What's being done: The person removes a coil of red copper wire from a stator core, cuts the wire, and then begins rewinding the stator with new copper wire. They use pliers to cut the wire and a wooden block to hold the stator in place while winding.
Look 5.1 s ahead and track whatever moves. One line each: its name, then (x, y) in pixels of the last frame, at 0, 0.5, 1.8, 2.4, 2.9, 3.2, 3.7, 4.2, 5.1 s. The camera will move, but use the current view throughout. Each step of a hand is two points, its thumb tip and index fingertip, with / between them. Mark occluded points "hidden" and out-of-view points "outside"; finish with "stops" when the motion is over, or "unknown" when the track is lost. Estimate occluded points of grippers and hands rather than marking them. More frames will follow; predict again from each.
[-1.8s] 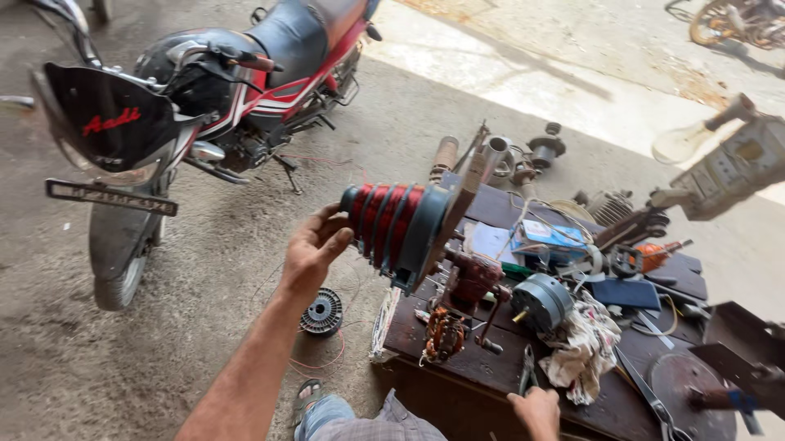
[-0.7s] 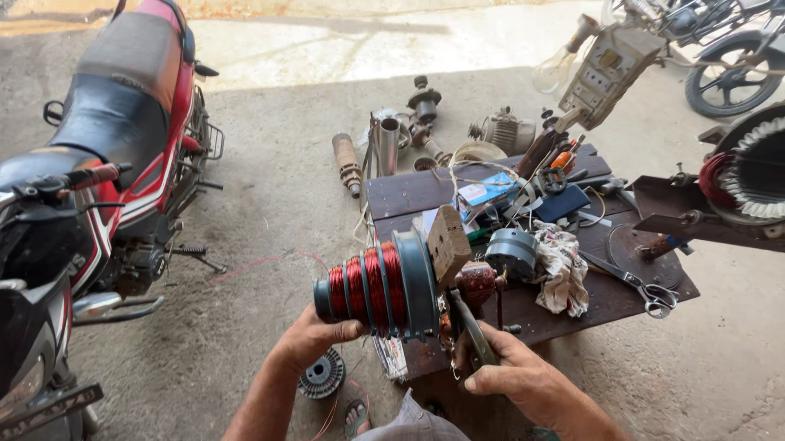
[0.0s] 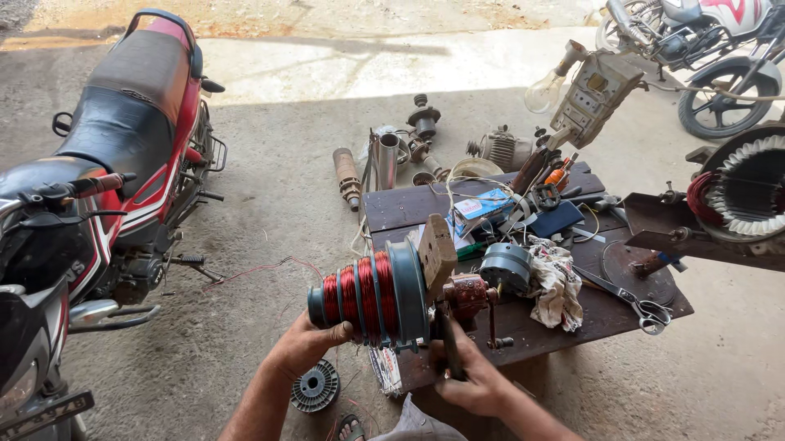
dark-handled pliers: (449, 343) (447, 346) (461, 333) (456, 339) (447, 345) (460, 331) (448, 344) (444, 344) (454, 332)
left hand: (350, 328)/(361, 305) (341, 326)/(357, 312) (360, 342)/(365, 326) (362, 341)/(368, 322) (362, 334)/(370, 318) (364, 347)/(371, 326) (359, 339)/(368, 315) (362, 345)/(369, 322) (357, 340)/(362, 318)
right hand: (441, 388)/(435, 365) (438, 394)/(427, 346) (467, 384)/(467, 385) (462, 391)/(442, 344) (443, 388)/(430, 345) (475, 377)/(463, 376) (442, 393)/(440, 313) (435, 390)/(421, 337) (464, 397)/(453, 388)

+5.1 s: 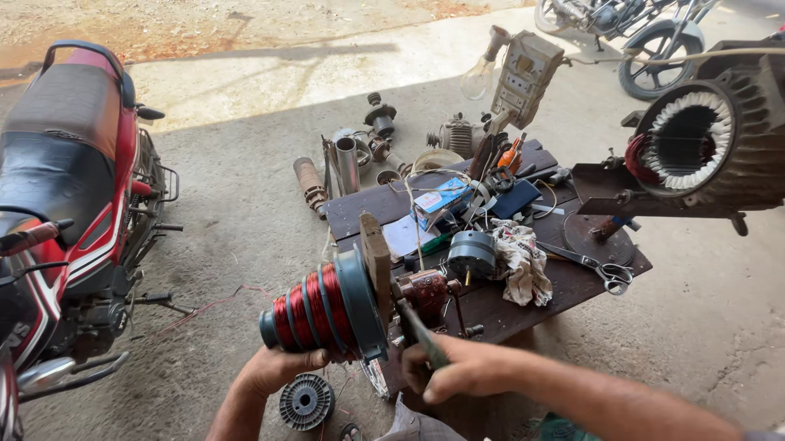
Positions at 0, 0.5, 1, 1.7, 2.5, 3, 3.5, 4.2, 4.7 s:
red copper wire coil: (314, 311) (316, 312) (316, 315) (307, 315) (297, 319) (316, 321) (321, 324) (313, 329) (311, 326)
dark-handled pliers: (418, 332) (417, 343) (413, 346) (419, 339) (496, 317) stops
blue stepped coil former with wooden arm: (342, 306) (346, 305) (346, 308) (338, 309) (328, 313) (348, 314) (351, 315) (344, 321) (343, 320)
left hand: (326, 356)/(331, 331) (330, 357)/(338, 335) (333, 362)/(340, 340) (323, 361)/(332, 336) (307, 354)/(318, 327) (325, 368)/(339, 342) (330, 361)/(337, 322) (325, 371)/(336, 349) (321, 370)/(335, 342)
right hand: (434, 396)/(426, 387) (409, 387)/(401, 365) (408, 389)/(407, 373) (421, 388)/(399, 335) (485, 266)/(480, 265) (394, 280)/(387, 284) (414, 277)/(406, 270) (402, 285)/(403, 281) (397, 297)/(397, 284)

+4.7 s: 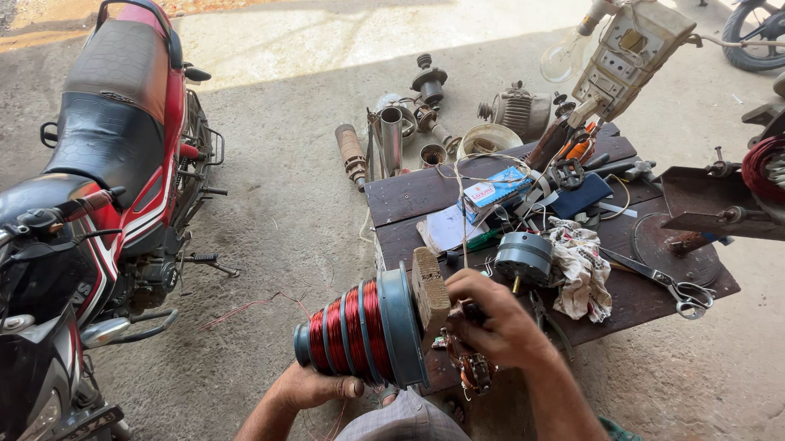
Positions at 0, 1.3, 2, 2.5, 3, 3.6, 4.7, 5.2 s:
red copper wire coil: (347, 333) (359, 312) (367, 327) (374, 332) (382, 326) (397, 313) (376, 322) (360, 324)
blue stepped coil former with wooden arm: (380, 330) (391, 313) (393, 329) (399, 326) (409, 322) (415, 315) (401, 324) (401, 324)
left hand: (355, 386)/(370, 348) (352, 332)/(361, 328) (377, 389)/(384, 350) (332, 396)/(326, 369) (325, 312)/(334, 287) (347, 315)/(351, 302) (345, 313)/(340, 304) (339, 297)/(350, 290)
right hand: (444, 323)/(444, 305) (442, 297)/(438, 284) (453, 298)/(450, 285) (469, 308)/(472, 283) (438, 389)/(455, 378) (369, 418)/(376, 408) (321, 386)/(329, 361) (347, 395)/(387, 369)

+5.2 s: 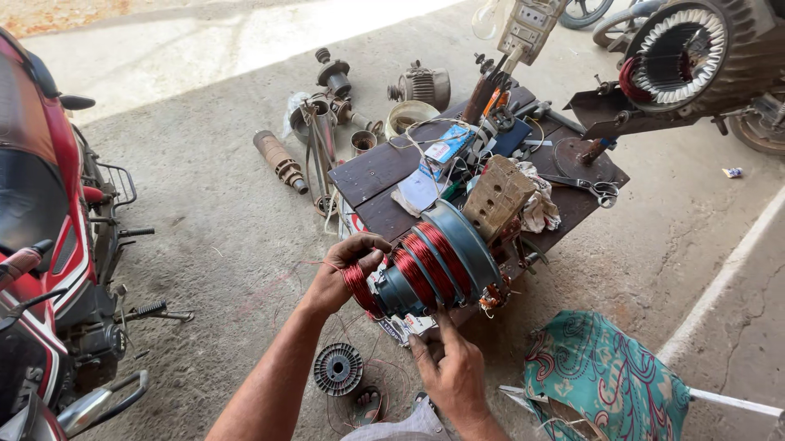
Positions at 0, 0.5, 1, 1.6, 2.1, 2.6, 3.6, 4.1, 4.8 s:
red copper wire coil: (407, 272) (394, 279) (387, 284) (388, 285) (384, 287) (382, 298) (350, 338) (358, 363) (430, 440)
left hand: (381, 255)/(387, 247) (376, 274)/(387, 239) (392, 280)/(382, 250) (400, 286)/(411, 224) (403, 292)/(405, 237) (400, 279)/(389, 263) (339, 328)/(353, 307) (323, 336)/(317, 336) outside/(395, 426)
right hand: (414, 338)/(435, 308) (398, 326)/(404, 317) (446, 320)/(456, 309) (436, 313)/(442, 317) (408, 327)/(419, 326) (455, 302)/(463, 300) (393, 361)/(391, 341) (390, 427)/(397, 322) (447, 410)/(433, 367)

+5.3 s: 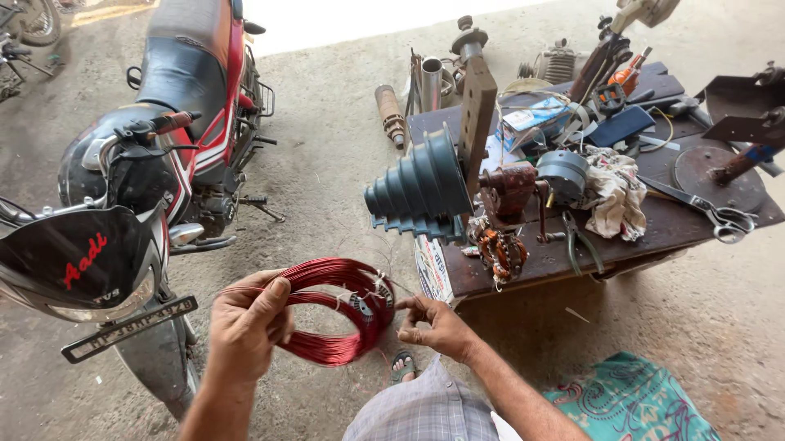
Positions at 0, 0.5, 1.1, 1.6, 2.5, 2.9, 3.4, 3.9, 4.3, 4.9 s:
red copper wire coil: (331, 310) (243, 285) (353, 314) (368, 337) (327, 408) (310, 431) (255, 408) (396, 393) (569, 312) (682, 248)
dark-handled pliers: (578, 243) (578, 243) (579, 240) (568, 277) (420, 336) (417, 351) (419, 365) (580, 289) (583, 225) (659, 188)
left hand: (276, 286)/(295, 277) (158, 276)/(178, 263) (290, 308)/(300, 288) (292, 348)/(299, 317) (266, 412)/(291, 351) (256, 424)/(282, 369) (185, 408)/(216, 369) (368, 386)/(379, 359) (572, 300)/(566, 291) (691, 226)/(683, 226)
right hand: (394, 337)/(392, 306) (407, 317)/(402, 297) (559, 256)/(581, 246) (559, 292)/(563, 300) (418, 342)/(420, 318) (410, 347)/(412, 333) (422, 378)/(434, 367) (554, 292)/(566, 307) (582, 204)/(572, 204) outside/(741, 157)

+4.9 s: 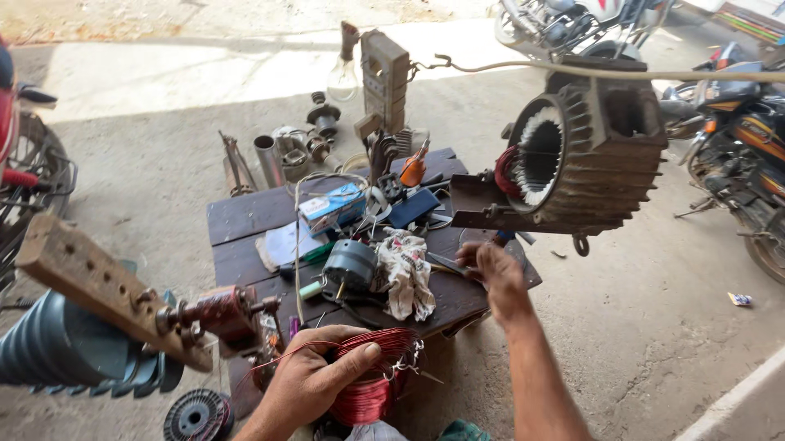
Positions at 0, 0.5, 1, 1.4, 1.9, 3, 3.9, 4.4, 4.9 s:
red copper wire coil: (372, 371) (452, 374) (553, 371) (680, 419) (658, 417) (594, 237) hidden hidden hidden
ribbed motor stator on swivel stand: (583, 147) (583, 147) (583, 147) (583, 147) (558, 151) (554, 147) (552, 147) (548, 153) (586, 154)
left hand: (373, 349)/(381, 343) (475, 351)/(468, 349) (543, 331)/(558, 298) (641, 272)/(631, 225) (598, 261)/(604, 207) (473, 255)/(478, 236) (477, 257)/(477, 239) (496, 270)/(491, 252) (528, 321)/(543, 287)
right hand: (479, 252)/(458, 252) (469, 393)/(459, 365) (564, 369)/(555, 363) (688, 412)/(671, 412) (669, 410)/(654, 412) (600, 217)/(598, 219) (568, 211)/(567, 211) (577, 218)/(601, 215) (579, 226)/(592, 230)

